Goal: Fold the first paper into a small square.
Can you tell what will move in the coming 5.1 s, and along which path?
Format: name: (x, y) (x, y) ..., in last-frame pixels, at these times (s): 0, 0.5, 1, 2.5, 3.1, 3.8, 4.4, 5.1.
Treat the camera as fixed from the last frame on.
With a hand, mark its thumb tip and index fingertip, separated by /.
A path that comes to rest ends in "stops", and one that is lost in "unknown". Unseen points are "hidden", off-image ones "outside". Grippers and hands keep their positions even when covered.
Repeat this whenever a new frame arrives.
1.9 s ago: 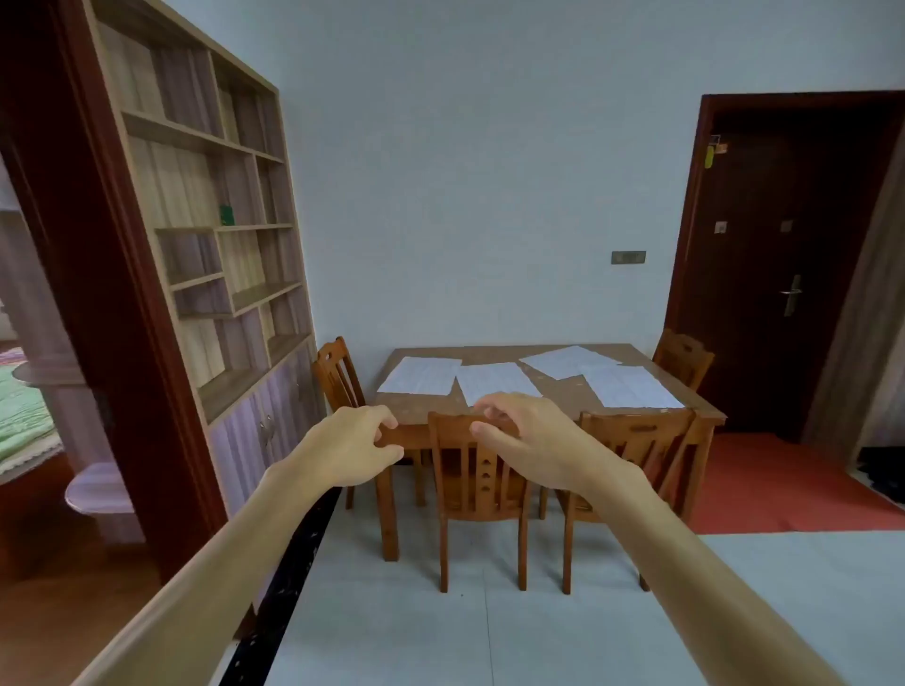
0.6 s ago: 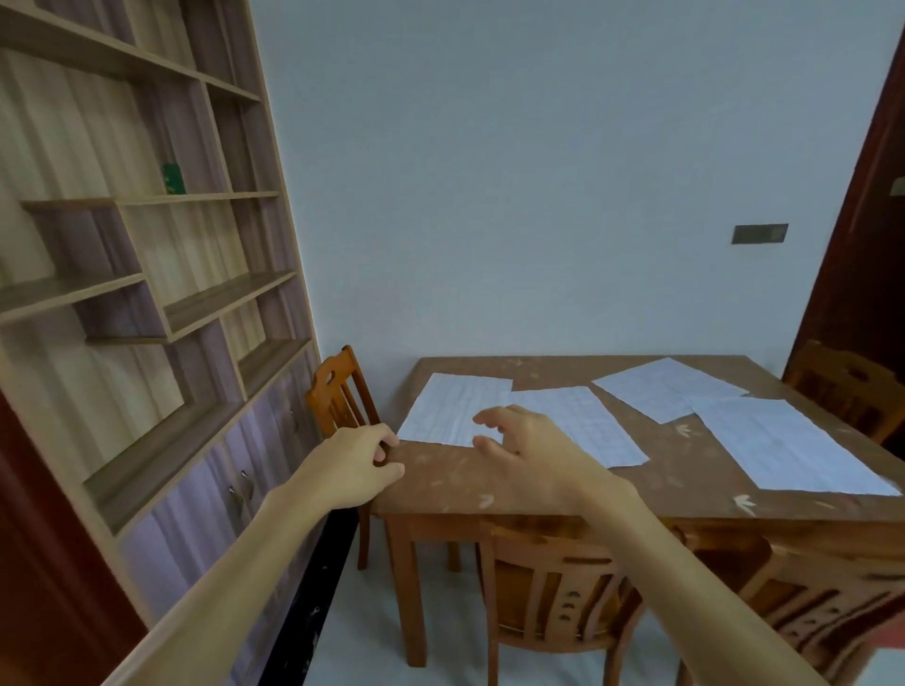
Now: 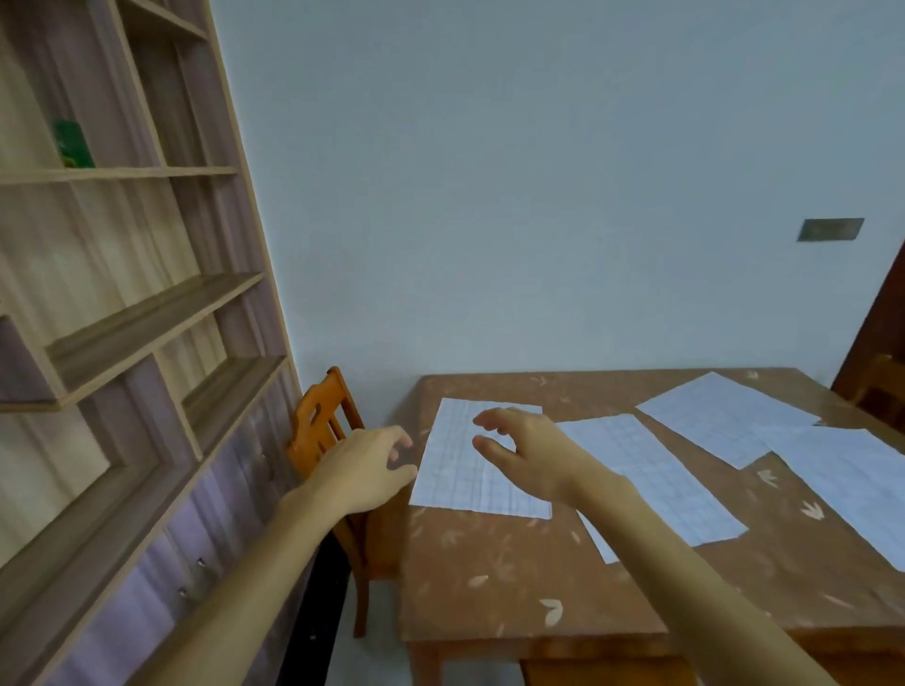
white grid-patterned sheet: (478, 458) (478, 458) (478, 458) (484, 453) (484, 463) (478, 481) (484, 480) (485, 491)
left hand: (419, 462)/(413, 438) (430, 423)/(428, 409) (451, 439)/(452, 436) (441, 524)/(437, 496) (446, 540)/(457, 521) (425, 477)/(429, 471) (450, 430)/(448, 431) (457, 446)/(454, 433)
right hand: (477, 434)/(476, 417) (474, 397)/(475, 388) (495, 436)/(495, 433) (534, 505)/(535, 517) (523, 507)/(527, 498) (530, 482)/(540, 485) (532, 441)/(538, 434) (532, 457)/(540, 441)

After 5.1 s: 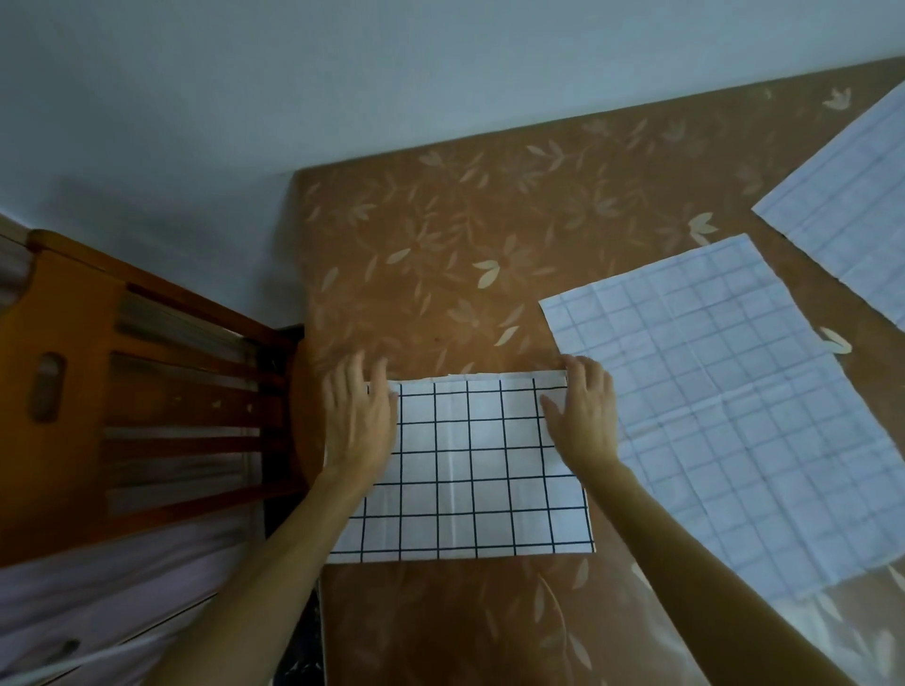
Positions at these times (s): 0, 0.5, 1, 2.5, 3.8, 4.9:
white grid-patterned sheet: (458, 467) (450, 466) (448, 466) (445, 551) (452, 516) (474, 560)
left hand: (390, 399)/(378, 368) (444, 471)/(421, 420) (399, 481)/(364, 431) (363, 448)/(387, 451) (348, 468)/(351, 461) (428, 515)/(430, 477)
right hand: (547, 401)/(563, 363) (481, 451)/(488, 404) (508, 447)/(532, 401) (503, 534)/(497, 506) (550, 505)/(560, 488) (511, 494)/(534, 448)

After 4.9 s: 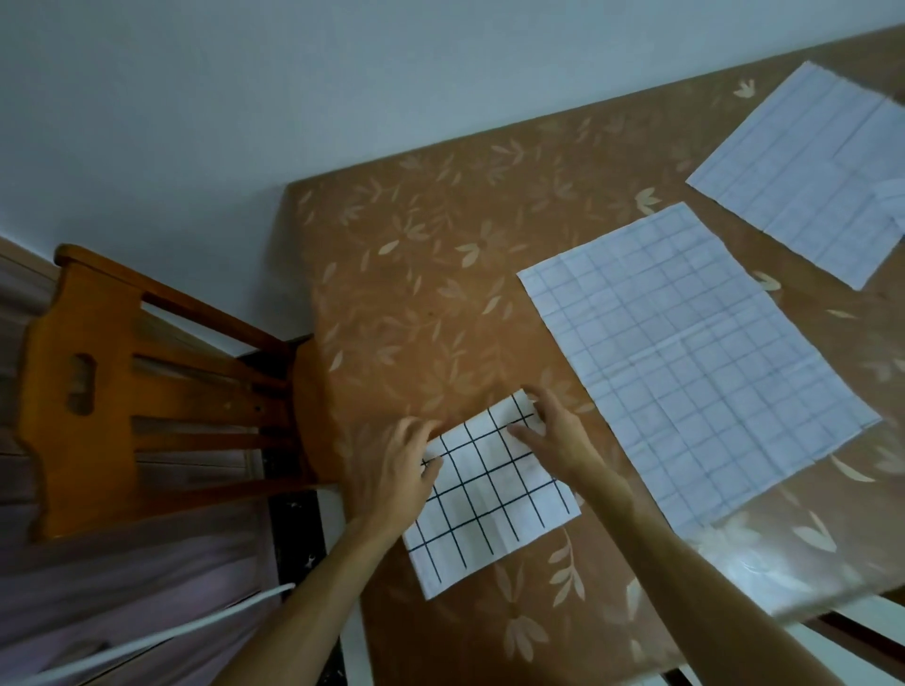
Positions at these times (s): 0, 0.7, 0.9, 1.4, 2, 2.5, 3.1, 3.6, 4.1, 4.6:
white grid-patterned sheet: (485, 491) (482, 514) (468, 514) (454, 534) (444, 546) (455, 569) (475, 545) (461, 535) (469, 542) (480, 551)
left hand: (440, 459)/(438, 425) (429, 474)/(425, 486) (409, 489)/(410, 494) (443, 587)/(428, 546) (426, 619)/(420, 572) (360, 599)/(393, 540) (428, 597)/(426, 576) (407, 521)/(391, 556) (418, 536)/(403, 552) (434, 540)/(415, 537)
right hand: (510, 429)/(526, 391) (559, 509)/(580, 496) (537, 532)/(554, 528) (505, 578)/(524, 554) (514, 641)/(509, 583) (500, 637)/(494, 621) (526, 602)/(517, 588) (508, 535)/(515, 542) (525, 530)/(532, 554) (541, 556)/(548, 575)

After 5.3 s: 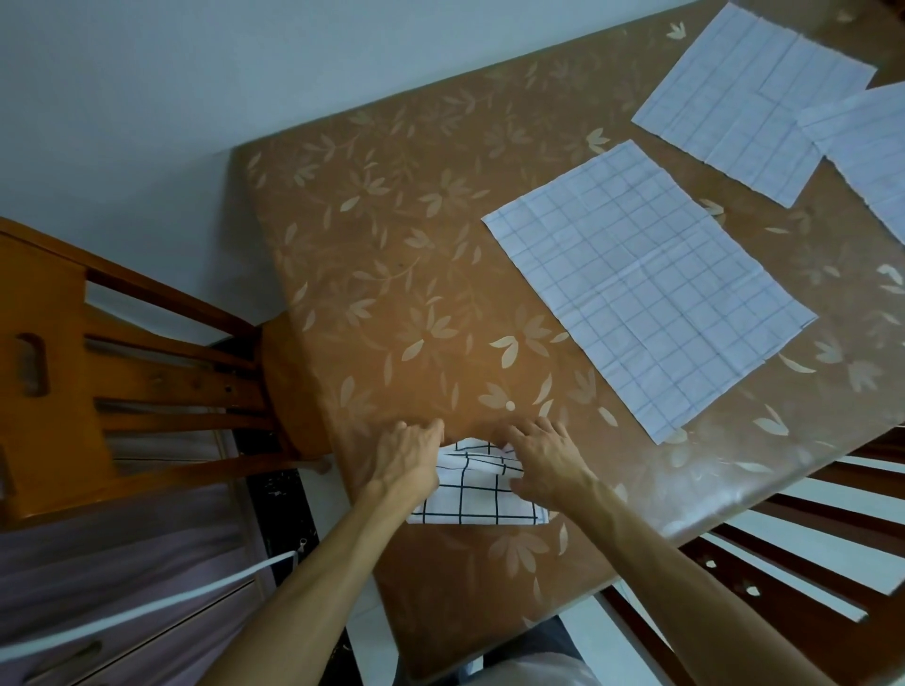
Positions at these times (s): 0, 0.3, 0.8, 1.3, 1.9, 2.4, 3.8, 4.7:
white grid-patterned sheet: (474, 485) (482, 481) (467, 418) (472, 423) (474, 424) (476, 425) (469, 403) (362, 318)
left hand: (420, 467)/(433, 439) (440, 455)/(443, 444) (426, 471)/(426, 430) (430, 496)/(433, 465) (455, 451)/(452, 405) (457, 456)/(436, 409) (415, 371)/(436, 387) (350, 340)/(345, 336)
right hand: (512, 476)/(499, 438) (508, 465)/(496, 425) (507, 448)/(489, 430) (500, 468)/(498, 450) (465, 433)/(464, 399) (496, 429)/(517, 384) (518, 371)/(493, 376) (388, 277)/(380, 284)

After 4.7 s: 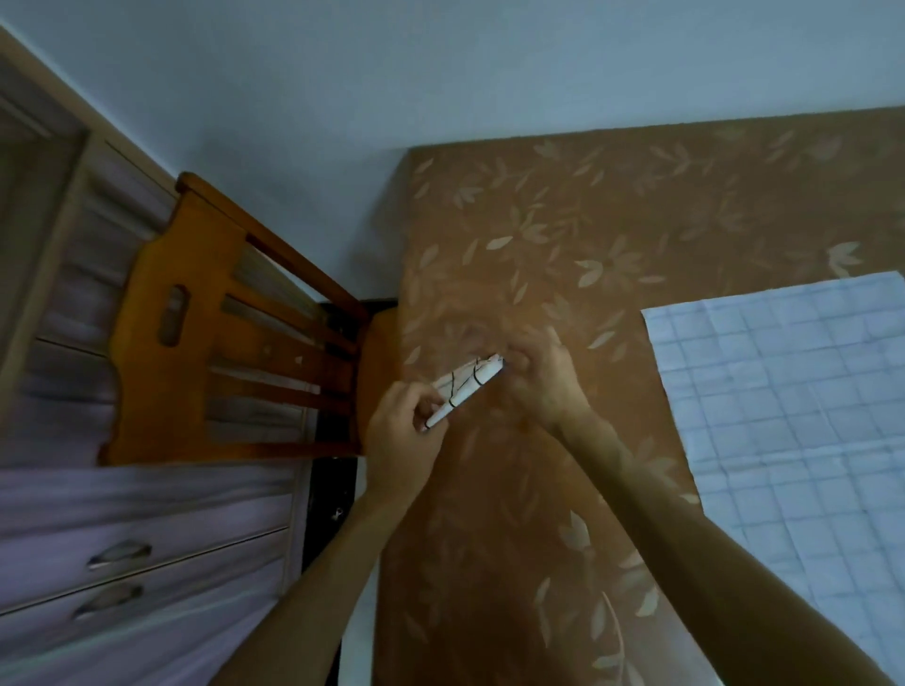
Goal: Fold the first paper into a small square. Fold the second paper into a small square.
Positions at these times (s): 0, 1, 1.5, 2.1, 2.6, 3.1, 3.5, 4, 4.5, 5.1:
white grid-patterned sheet: (464, 389) (443, 341) stops
white grid-patterned sheet: (806, 460) (806, 460) (806, 460) (806, 460) (806, 460) (806, 460) (806, 460) (770, 437) (761, 432) (723, 451)
left hand: (442, 411)/(438, 408) (459, 377)/(440, 338) (462, 377)/(441, 335) (442, 341)/(429, 301) (447, 350)/(430, 307) (496, 425)/(495, 367) (633, 520)/(645, 458) (750, 542)/(740, 501) (745, 624)/(778, 588) (732, 580)/(703, 584)
right hand: (509, 360)/(497, 364) (459, 339)/(453, 298) (454, 345)/(454, 313) (455, 338)/(464, 300) (473, 349)/(485, 306) (578, 449)/(610, 396) (776, 617)/(816, 576) (864, 674)/(903, 647) (792, 671)/(864, 635) outside

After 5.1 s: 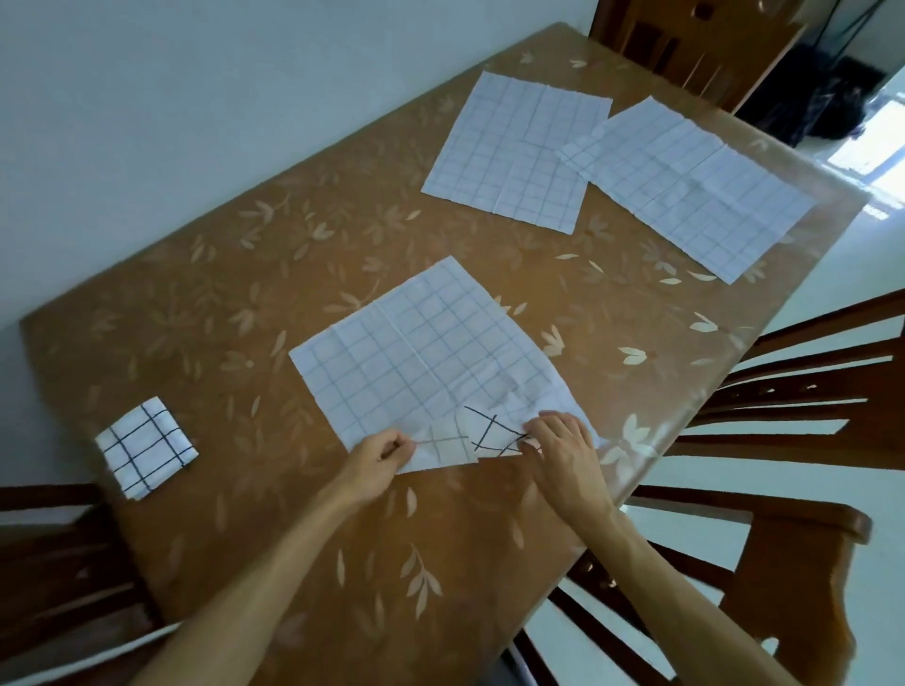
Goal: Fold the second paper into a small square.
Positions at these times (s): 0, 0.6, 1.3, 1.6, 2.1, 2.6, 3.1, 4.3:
white grid-patterned sheet: (431, 371) (408, 424) (389, 452) (392, 457) (386, 466) (385, 469) (385, 467) (388, 449)
left hand: (416, 444)/(409, 462) (316, 563)/(341, 560) (267, 422)/(266, 435) (291, 380)/(286, 384) (365, 397)/(357, 362) (379, 421)/(360, 383) (342, 441)/(324, 401) (319, 482)/(296, 439)
right hand: (529, 448)/(530, 440) (420, 557)/(433, 548) (446, 400)/(454, 401) (449, 369)/(446, 366) (405, 404)/(402, 363) (399, 427)/(407, 388) (396, 423)/(404, 382) (424, 477)/(440, 429)

